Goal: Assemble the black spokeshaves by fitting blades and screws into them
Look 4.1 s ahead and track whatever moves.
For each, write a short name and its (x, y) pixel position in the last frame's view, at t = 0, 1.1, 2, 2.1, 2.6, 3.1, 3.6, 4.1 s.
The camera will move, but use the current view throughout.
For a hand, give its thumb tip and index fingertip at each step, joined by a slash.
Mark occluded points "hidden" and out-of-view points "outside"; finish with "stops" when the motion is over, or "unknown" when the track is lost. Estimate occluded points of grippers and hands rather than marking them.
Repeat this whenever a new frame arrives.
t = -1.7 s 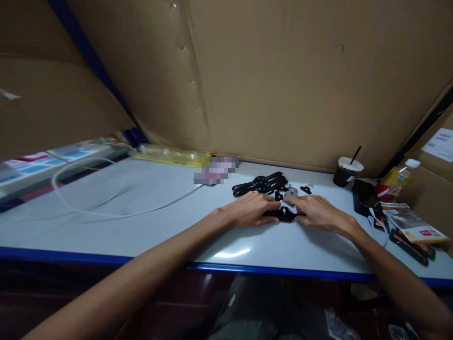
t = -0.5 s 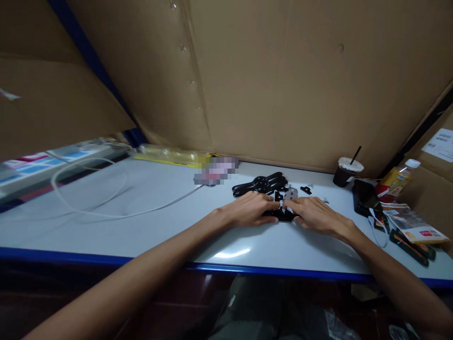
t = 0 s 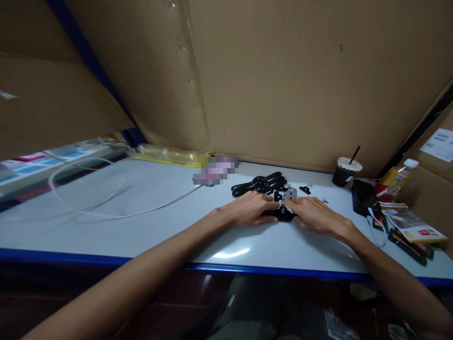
black spokeshave: (284, 214) (283, 216) (282, 215) (282, 214) (282, 215) (285, 211) (315, 173) (321, 181)
left hand: (275, 219)/(274, 213) (271, 213)/(267, 215) (276, 218)/(271, 212) (275, 216)/(270, 213) (275, 217)/(268, 216) (276, 215)/(263, 211) (264, 181)/(266, 174) (265, 193)/(265, 188)
right hand: (300, 214)/(288, 213) (284, 212)/(284, 211) (283, 210)/(283, 209) (283, 210)/(284, 210) (283, 209)/(285, 209) (292, 219)/(297, 218) (312, 181)/(317, 184) (320, 185)/(326, 187)

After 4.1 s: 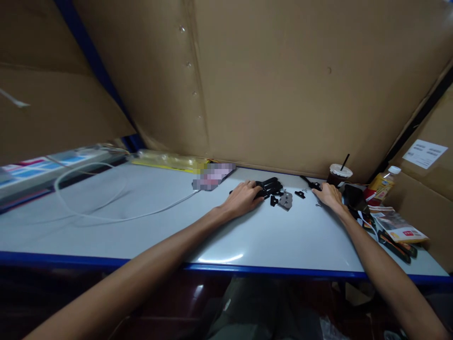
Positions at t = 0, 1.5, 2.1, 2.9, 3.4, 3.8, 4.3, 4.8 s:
black spokeshave: (263, 192) (282, 224) stops
small black cap plate: (300, 194) (288, 202) (282, 217) stops
grey metal blade: (285, 200) (285, 200) (285, 200) (285, 200) (285, 200) (285, 199) (285, 200) (279, 208)
silver thumb screw: (319, 204) (319, 204) (319, 204) (318, 204) (306, 202) hidden hidden hidden
left hand: (262, 197)/(261, 192) (275, 231)/(266, 222) (275, 227)/(265, 218) (267, 195)/(257, 202) (257, 200)/(276, 196) (259, 203)/(274, 202) (274, 230)/(263, 220) (274, 229)/(264, 219)
right hand: (314, 190)/(320, 192) (290, 199)/(294, 204) (282, 220)/(285, 218) (320, 201)/(321, 202) (307, 200)/(307, 201) (283, 207)/(291, 204) (288, 199)/(291, 206) (285, 207)/(288, 210)

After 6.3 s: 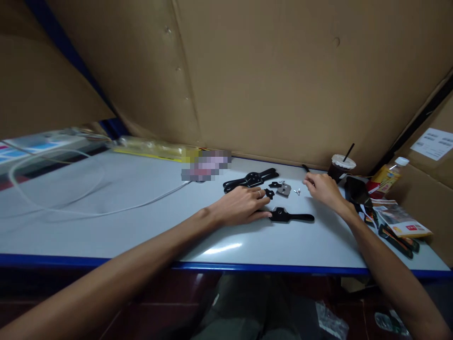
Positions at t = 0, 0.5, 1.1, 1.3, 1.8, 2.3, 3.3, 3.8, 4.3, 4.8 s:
small silver screw: (296, 191) (298, 190) (302, 192) (302, 191) (279, 207) stops
left hand: (272, 214)/(261, 208) (262, 205)/(276, 206) (263, 206)/(275, 207) (272, 216)/(263, 212) (272, 219)/(266, 211) (273, 216)/(266, 211) (276, 215)/(263, 214) stops
right hand: (306, 183)/(304, 187) (297, 192)/(297, 192) (307, 194)/(301, 194) (306, 193)/(300, 194) (280, 206)/(279, 210) (277, 206)/(276, 212) (282, 203)/(282, 206) (281, 202)/(277, 205) (285, 208)/(287, 214) (280, 204)/(285, 208)

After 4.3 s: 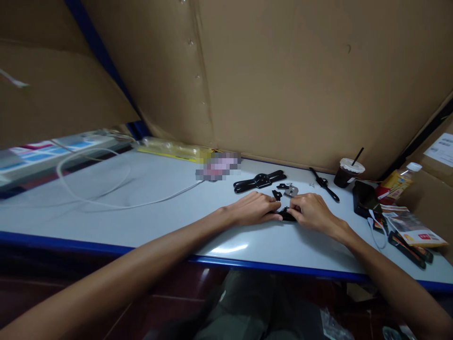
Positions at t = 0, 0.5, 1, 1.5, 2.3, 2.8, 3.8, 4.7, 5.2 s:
silver thumb screw: hidden hidden hidden hidden hidden (295, 199) (291, 200) (287, 207) (286, 207)
right hand: (291, 210)/(293, 216) (287, 206)/(292, 210) (291, 209)/(292, 214) (283, 207)/(290, 210) (288, 213)/(292, 220) (295, 201)/(299, 208) (291, 202)/(292, 207) (288, 204)/(287, 211) (285, 203)/(288, 212)

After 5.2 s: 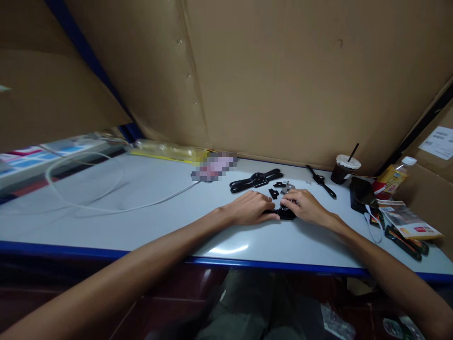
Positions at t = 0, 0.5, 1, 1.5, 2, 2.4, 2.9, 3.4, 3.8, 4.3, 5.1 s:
right hand: (282, 201)/(285, 210) (282, 201)/(285, 210) (286, 203)/(288, 208) (283, 207)/(284, 210) (288, 204)/(292, 213) (286, 205)/(290, 215) (285, 202)/(283, 208) (289, 207)/(287, 216) (286, 205)/(281, 211) (288, 203)/(290, 213) (301, 215)/(291, 211)

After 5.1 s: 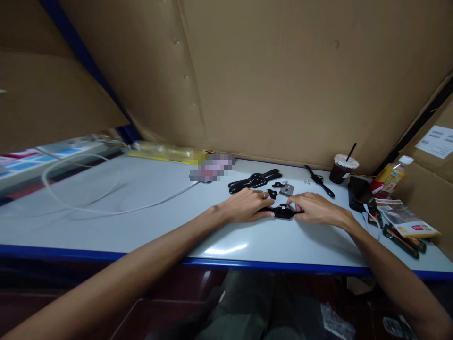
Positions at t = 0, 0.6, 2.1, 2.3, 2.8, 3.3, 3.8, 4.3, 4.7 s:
left hand: (274, 213)/(267, 209) (273, 209)/(263, 208) (274, 213)/(268, 208) (275, 213)/(271, 209) (276, 214)/(272, 213) (272, 200)/(263, 208) (260, 183)/(252, 190) (252, 178)/(247, 184) (249, 177)/(247, 180)
right hand: (300, 215)/(290, 211) (292, 210)/(293, 208) (283, 204)/(286, 206) (279, 204)/(282, 205) (280, 203)/(284, 209) (305, 190)/(308, 200) (321, 174)/(324, 182) (312, 179)/(311, 178) (319, 182)/(318, 180)

